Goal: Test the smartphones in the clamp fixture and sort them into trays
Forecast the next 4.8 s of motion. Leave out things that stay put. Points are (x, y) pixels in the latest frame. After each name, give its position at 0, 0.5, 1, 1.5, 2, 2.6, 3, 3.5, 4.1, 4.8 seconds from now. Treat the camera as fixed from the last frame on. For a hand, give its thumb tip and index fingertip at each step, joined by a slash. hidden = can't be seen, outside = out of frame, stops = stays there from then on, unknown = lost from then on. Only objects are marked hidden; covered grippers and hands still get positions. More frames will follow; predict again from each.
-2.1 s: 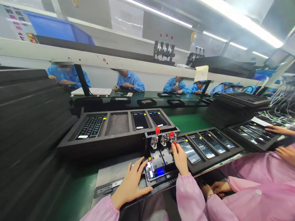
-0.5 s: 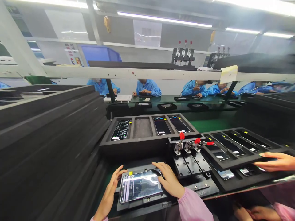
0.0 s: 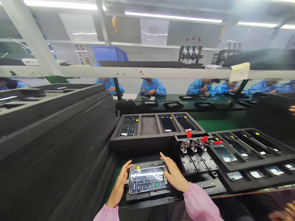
smartphone with yellow sticker: (148, 179) (149, 174) (148, 124) stops
smartphone with yellow sticker: (167, 123) (167, 123) (167, 123) (166, 118) (165, 111) (150, 178) (149, 179) (170, 176) stops
black sliding phone holder: (149, 184) (149, 184) (149, 184) (149, 184) (149, 184) (149, 184) (149, 184) (172, 181) stops
red-handled toggle clamp lever: (189, 134) (189, 134) (189, 134) (189, 134) (189, 134) (189, 134) (189, 134) (189, 134) (194, 154) (186, 153)
left hand: (126, 170)/(131, 161) (124, 170)/(130, 162) (124, 171)/(130, 162) (125, 171)/(130, 162) (125, 171)/(131, 162) (136, 166)/(140, 163) (139, 166)/(142, 167) (163, 164)/(164, 169) (160, 164)/(160, 171) (158, 164)/(161, 159)
right hand: (166, 173)/(160, 155) (143, 188)/(137, 154) (140, 108)/(146, 107) unknown

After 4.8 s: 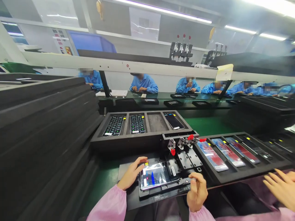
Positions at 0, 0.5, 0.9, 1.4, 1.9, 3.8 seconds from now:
left hand: (144, 165)/(148, 159) (145, 165)/(147, 157) (145, 165)/(147, 158) (145, 165)/(147, 158) (145, 165)/(147, 159) (142, 199)/(145, 169)

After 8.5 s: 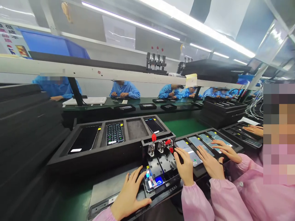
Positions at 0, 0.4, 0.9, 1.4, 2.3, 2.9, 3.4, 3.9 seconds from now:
smartphone with yellow sticker: (157, 177) (157, 177) (157, 177) (157, 177) (157, 177) (156, 178) (120, 199) (110, 202)
black sliding phone holder: (159, 181) (159, 181) (159, 181) (159, 181) (159, 181) (158, 183) (122, 203) (112, 206)
red-handled toggle clamp lever: (171, 150) (172, 150) (171, 150) (171, 150) (173, 150) (175, 152) (178, 142) (178, 142)
right hand: (225, 152)/(203, 146) (194, 150)/(186, 148) (169, 148)/(169, 154) (169, 149)/(170, 155) (170, 150)/(169, 156) (172, 149)/(173, 159) (128, 196)/(127, 186) (135, 182)/(127, 172)

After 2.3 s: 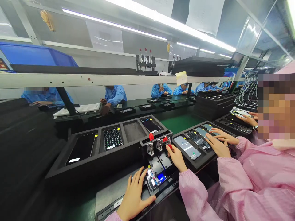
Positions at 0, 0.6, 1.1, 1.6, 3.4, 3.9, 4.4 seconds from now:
smartphone with yellow sticker: (158, 174) (158, 175) (124, 200) (115, 206) (133, 132) stops
smartphone with yellow sticker: (150, 125) (150, 125) (150, 125) (150, 125) hidden (148, 126) (144, 106)
black sliding phone holder: (159, 178) (159, 180) (127, 204) (118, 210) (122, 199) stops
red-handled toggle clamp lever: (171, 147) (173, 148) (175, 138) stops
left hand: (151, 195)/(148, 170) (151, 196)/(148, 169) (110, 217)/(105, 190) (77, 218)/(86, 197) unknown
right hand: (168, 147)/(168, 152) (169, 146)/(171, 155) (132, 196)/(130, 187) (138, 183)/(129, 175) (122, 128)/(132, 118) (146, 121)/(149, 119) (145, 108)/(147, 106)

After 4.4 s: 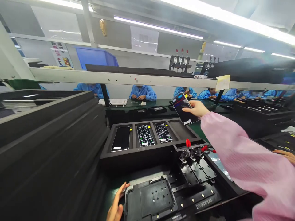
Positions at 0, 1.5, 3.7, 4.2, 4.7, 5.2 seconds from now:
smartphone with yellow sticker: (185, 109) (174, 194) (174, 189) stops
black sliding phone holder: (150, 200) (172, 197) (175, 194) stops
red-handled toggle clamp lever: (188, 143) (188, 141) hidden hidden (185, 163) (184, 163)
left hand: (118, 200)/(124, 184) (166, 185)/(167, 188) (160, 191)/(160, 174) (160, 193)/(160, 174) stops
right hand: (182, 111)/(183, 109) (189, 143)/(188, 139) unknown

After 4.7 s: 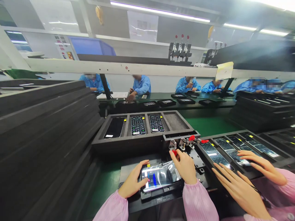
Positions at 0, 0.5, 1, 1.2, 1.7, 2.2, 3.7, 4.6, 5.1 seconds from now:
left hand: (146, 178)/(149, 162) (146, 179)/(148, 162) (146, 179)/(148, 162) (146, 179)/(149, 162) (146, 179)/(148, 162) (148, 185)/(150, 162) (144, 171)/(148, 161) stops
right hand: (175, 154)/(176, 158) (244, 179)/(225, 172) (171, 152)/(175, 158) (172, 153)/(176, 159) (171, 152)/(176, 159) (171, 152)/(176, 159) (172, 153)/(175, 160) stops

